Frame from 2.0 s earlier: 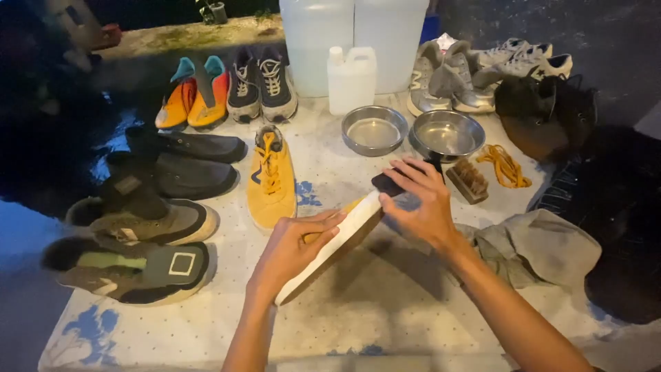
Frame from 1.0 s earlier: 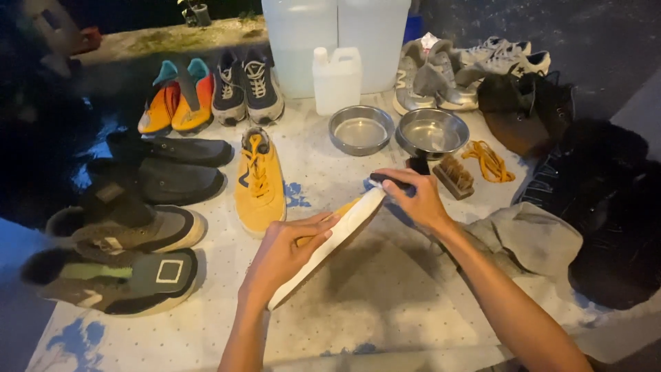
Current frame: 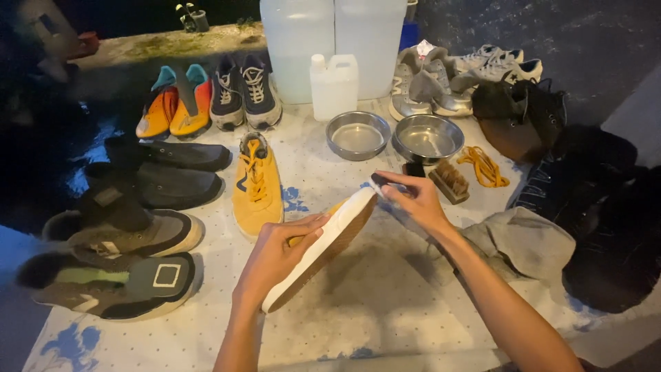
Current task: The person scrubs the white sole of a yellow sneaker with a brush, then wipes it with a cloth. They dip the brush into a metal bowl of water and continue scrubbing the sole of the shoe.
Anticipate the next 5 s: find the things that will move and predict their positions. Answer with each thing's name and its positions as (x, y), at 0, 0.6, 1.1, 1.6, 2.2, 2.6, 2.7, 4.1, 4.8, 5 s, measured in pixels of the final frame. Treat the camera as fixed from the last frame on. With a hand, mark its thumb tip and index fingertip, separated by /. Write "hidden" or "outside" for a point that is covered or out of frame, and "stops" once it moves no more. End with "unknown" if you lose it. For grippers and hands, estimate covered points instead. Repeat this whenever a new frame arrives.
unlaced yellow sneaker with white sole: (321, 247) (321, 246) (320, 247) (321, 247) (321, 248) (321, 247) (321, 247) (329, 247) (337, 251) (337, 252)
black scrub brush with white bristles: (389, 186) (393, 187) (392, 188) (391, 187) (386, 188) (385, 186) (388, 185) (395, 192) (403, 200) (399, 204)
left hand: (319, 234)/(327, 220) (318, 231)/(327, 219) (318, 232)/(328, 219) (320, 232)/(329, 218) (318, 234)/(327, 220) (318, 232)/(327, 219) (318, 233)/(328, 218) (327, 242)/(342, 233) (346, 267)/(359, 252) (342, 272)/(364, 256)
right hand: (381, 188)/(379, 172) (378, 193)/(379, 175) (377, 194)/(380, 173) (380, 191)/(380, 171) (382, 184)/(378, 177) (382, 182)/(381, 171) (380, 186)/(380, 171) (389, 190)/(379, 179) (401, 208)/(384, 190) (404, 207)/(381, 195)

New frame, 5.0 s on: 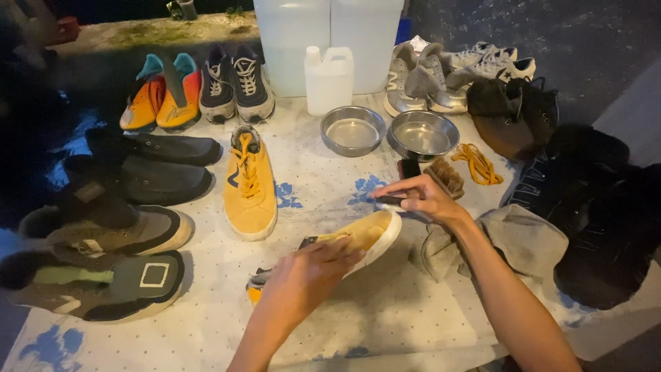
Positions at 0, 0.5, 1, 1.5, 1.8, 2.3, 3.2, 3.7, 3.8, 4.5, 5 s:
unlaced yellow sneaker with white sole: (333, 251) (332, 256) (330, 255) (334, 261) (335, 262) (332, 256) (325, 251) (322, 242) stops
black scrub brush with white bristles: (396, 203) (401, 209) (407, 189) (397, 210) (393, 211) (394, 209) (353, 112) (342, 125) (341, 126) (350, 131) (350, 131)
grey cloth: (507, 243) (507, 243) (507, 243) (507, 243) (507, 243) (507, 243) (507, 243) (507, 243) (507, 243) (507, 243) (488, 246)
left hand: (338, 272)/(360, 255) (332, 283)/(365, 263) (329, 281)/(363, 261) (333, 291)/(370, 270) (334, 289)/(369, 272) (328, 281)/(365, 262) (326, 252)/(347, 241) (334, 252)/(348, 241) (332, 253)/(348, 242) (329, 252)/(347, 241) (327, 242)/(340, 222)
right hand: (401, 205)/(377, 193) (421, 211)/(393, 204) (431, 185)/(398, 176) (419, 208)/(388, 205) (412, 210)/(382, 206) (407, 209)/(384, 203) (343, 120)/(349, 107) (329, 136)/(340, 129) (329, 136)/(340, 126) (400, 173)/(426, 173) (462, 266)/(470, 231)

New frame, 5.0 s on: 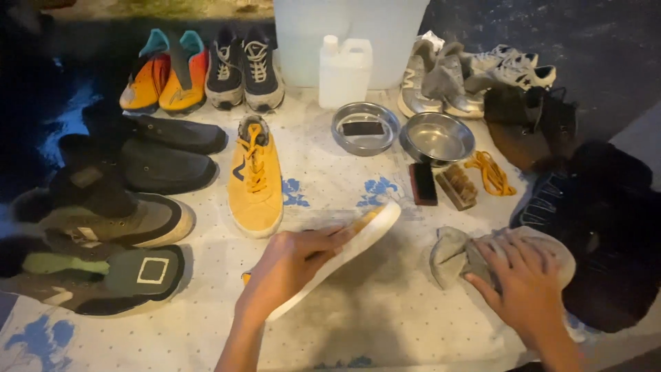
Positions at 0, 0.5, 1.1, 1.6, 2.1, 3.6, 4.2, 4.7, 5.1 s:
unlaced yellow sneaker with white sole: (330, 253) (331, 253) (314, 256) (316, 266) (321, 260) (324, 263) (333, 260) (326, 261) (322, 264)
grey cloth: (496, 258) (501, 248) (433, 244) (423, 235) (423, 238) (398, 264) (385, 276) (371, 283) (363, 276)
left hand: (337, 250)/(352, 229) (337, 249)/(335, 224) (293, 277)/(286, 252) (290, 292)/(287, 269) (292, 283)/(288, 267) (294, 291)/(290, 269) (307, 282)/(307, 267) (310, 284)/(307, 262) (314, 279)/(310, 258)
right hand: (469, 278)/(480, 243) (542, 249)/(525, 236) (453, 230)/(453, 203) (444, 249)/(453, 189) (413, 254)/(442, 195) (420, 203)/(387, 202) (422, 214)/(392, 206) (396, 241)/(378, 209) (364, 244)/(357, 231)

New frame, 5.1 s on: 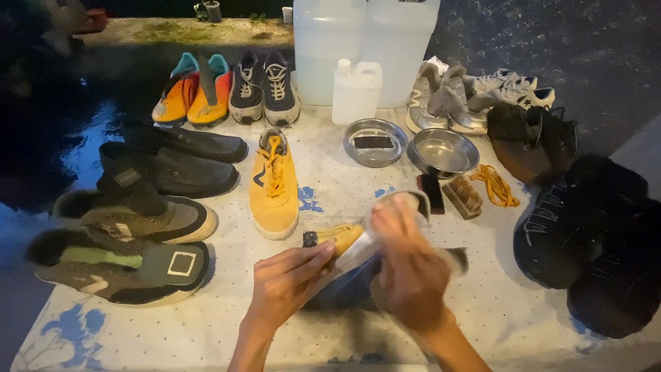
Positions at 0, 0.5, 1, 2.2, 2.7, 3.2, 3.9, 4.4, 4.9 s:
unlaced yellow sneaker with white sole: (341, 254) (335, 250) (345, 242) (339, 233) (351, 247) (351, 255) (340, 246) (345, 233) (344, 233)
grey cloth: (380, 258) (378, 258) (386, 257) (372, 289) (419, 242) (386, 262) (376, 259) (377, 252) (373, 267)
left hand: (332, 269)/(331, 247) (334, 263)/(336, 241) (332, 260)/(335, 241) (321, 250)/(320, 230) (325, 266)/(323, 249) (327, 272)/(328, 256) (335, 259)/(336, 238) (331, 244)/(337, 225) (331, 249)/(336, 235)
right hand: (381, 232)/(375, 220) (363, 243)/(359, 236) (359, 264)/(349, 254) (406, 314)/(406, 274) (473, 224)/(483, 200) (423, 221)/(403, 199) (382, 227)/(374, 207) (345, 275)/(341, 257) (389, 200)/(388, 194)

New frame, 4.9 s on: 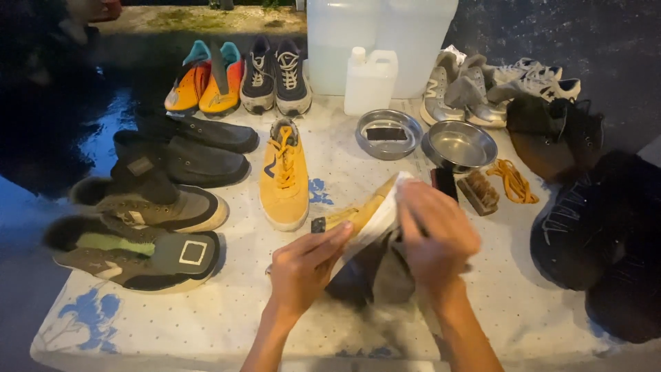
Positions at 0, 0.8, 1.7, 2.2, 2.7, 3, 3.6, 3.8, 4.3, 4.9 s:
unlaced yellow sneaker with white sole: (357, 227) (342, 219) (333, 218) (322, 215) (322, 214) (324, 216) (328, 222) (334, 221) (334, 221) (356, 254)
grey cloth: (386, 263) (373, 261) (360, 268) (355, 263) (360, 274) (362, 270) (369, 271) (377, 260) (383, 267) (404, 288)
left hand: (344, 243)/(349, 229) (328, 233)/(329, 217) (322, 232)/(322, 213) (323, 231)/(323, 219) (329, 239)/(328, 228) (335, 242)/(331, 234) (339, 248)/(341, 241) (344, 254)/(347, 243) (340, 251)/(339, 241) (349, 294)/(353, 293)
right hand: (405, 195)/(405, 188) (394, 220)/(393, 205) (363, 214)/(365, 198) (349, 210)/(355, 207) (351, 215)/(356, 228) (359, 209)/(367, 209) (373, 206)/(378, 207) (382, 202)/(389, 204) (386, 228)/(385, 222) (403, 261)/(390, 180)

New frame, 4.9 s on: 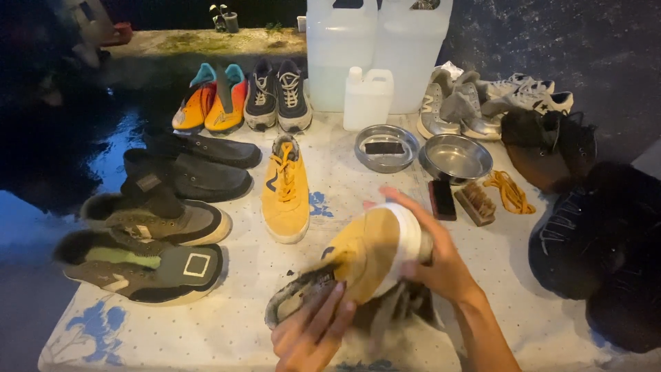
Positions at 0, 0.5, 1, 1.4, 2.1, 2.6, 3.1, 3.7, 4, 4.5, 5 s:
unlaced yellow sneaker with white sole: (351, 263) (376, 257) (352, 207) (331, 191) (350, 164) (345, 152) (342, 146) (341, 142) (343, 142) (341, 138) (339, 134)
black scrub brush with white bristles: (383, 148) (383, 148) (383, 148) (383, 148) (383, 148) (385, 143) (387, 139) (383, 142) (384, 142) (387, 131) (387, 129)
grey cloth: (401, 298) (404, 293) (378, 283) (394, 290) (467, 261) stops
left hand: (346, 303)/(349, 302) (371, 292)/(336, 231) (370, 238)/(355, 164) (358, 216)/(328, 149) (359, 195)/(367, 126) (343, 184)/(364, 117) (344, 178)/(359, 110) (344, 173)/(359, 107) (346, 175)/(361, 109) (346, 169)/(357, 104) (345, 166)/(353, 102)
right hand: (395, 269)/(383, 193) (383, 311)/(393, 215) (366, 262)/(382, 166) (414, 264)/(409, 229) (444, 199)/(450, 180) (391, 149)/(391, 134) (390, 154)/(388, 138) (396, 155)/(392, 140) (389, 149)/(385, 145) (396, 146)/(391, 127) (396, 143)/(390, 126)

